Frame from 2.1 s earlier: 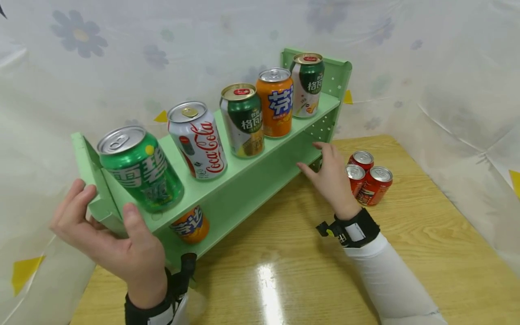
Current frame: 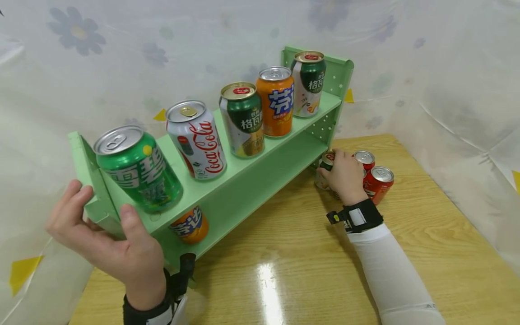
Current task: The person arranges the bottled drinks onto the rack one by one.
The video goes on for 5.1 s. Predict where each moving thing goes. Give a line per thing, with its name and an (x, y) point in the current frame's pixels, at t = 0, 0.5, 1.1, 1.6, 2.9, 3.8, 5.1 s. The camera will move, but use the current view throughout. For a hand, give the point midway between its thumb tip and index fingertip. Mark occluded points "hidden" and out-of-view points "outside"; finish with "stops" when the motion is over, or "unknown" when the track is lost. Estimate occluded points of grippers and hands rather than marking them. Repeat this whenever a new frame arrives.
green and white kvass can: (326, 170) (327, 165) (319, 158) (311, 159) (281, 162) stops
right hand: (329, 160) (331, 154) (321, 147) (310, 147) (278, 146) (285, 149) (285, 150)

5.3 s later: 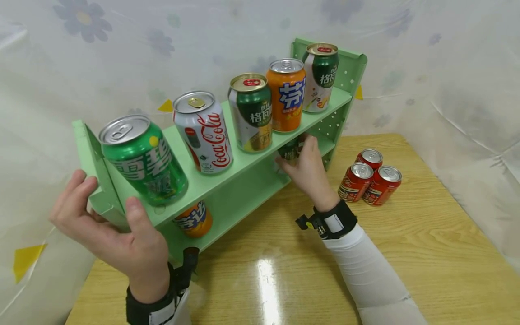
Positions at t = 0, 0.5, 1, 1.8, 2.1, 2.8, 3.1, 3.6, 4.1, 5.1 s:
green and white kvass can: (288, 154) (286, 154) (283, 157) (284, 157) (284, 158) (283, 158) (282, 158) (281, 160) (270, 168) (250, 182)
right hand: (291, 146) (290, 144) (290, 149) (289, 150) (288, 151) (288, 153) (288, 153) (285, 155) (273, 164) (253, 179)

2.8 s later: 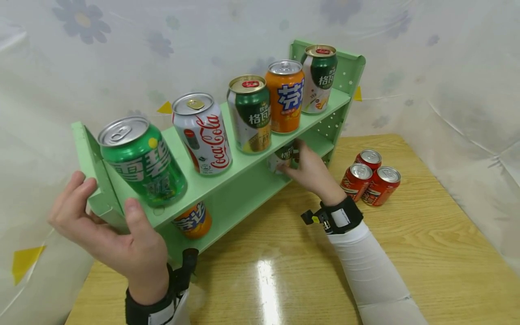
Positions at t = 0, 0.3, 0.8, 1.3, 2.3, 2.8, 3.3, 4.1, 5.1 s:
green and white kvass can: (282, 159) (281, 159) (280, 162) (269, 169) (249, 183) (238, 191) (237, 192) (229, 198) (229, 197)
right hand: (287, 154) (287, 154) (284, 156) (272, 165) (253, 180) (243, 187) (242, 188) (236, 194) (281, 166)

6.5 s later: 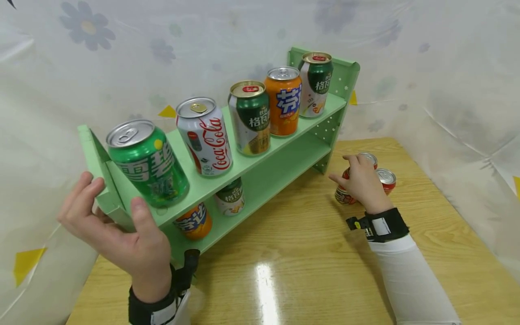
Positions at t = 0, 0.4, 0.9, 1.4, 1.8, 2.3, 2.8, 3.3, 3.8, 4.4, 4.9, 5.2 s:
red drink can: (346, 189) (346, 187) (346, 186) (346, 186) (346, 187) (346, 187) (347, 187) (342, 187) (337, 175) (317, 161) (300, 159) (296, 158)
right hand: (341, 167) (341, 174) (344, 181) (344, 181) (343, 182) (346, 184) (344, 184) (342, 183) (337, 171) (317, 159) (299, 149) (296, 146)

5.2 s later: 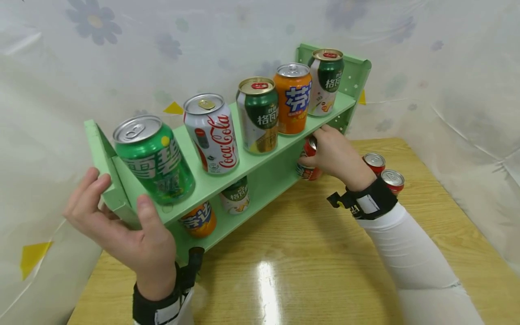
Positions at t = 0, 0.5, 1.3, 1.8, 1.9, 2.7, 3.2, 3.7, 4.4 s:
red drink can: (310, 159) (307, 158) (300, 156) (297, 156) (297, 155) (302, 153) (301, 153) (300, 154) (296, 155)
right hand: (303, 145) (301, 137) (296, 129) (294, 129) (295, 129) (305, 146) (305, 148) stops

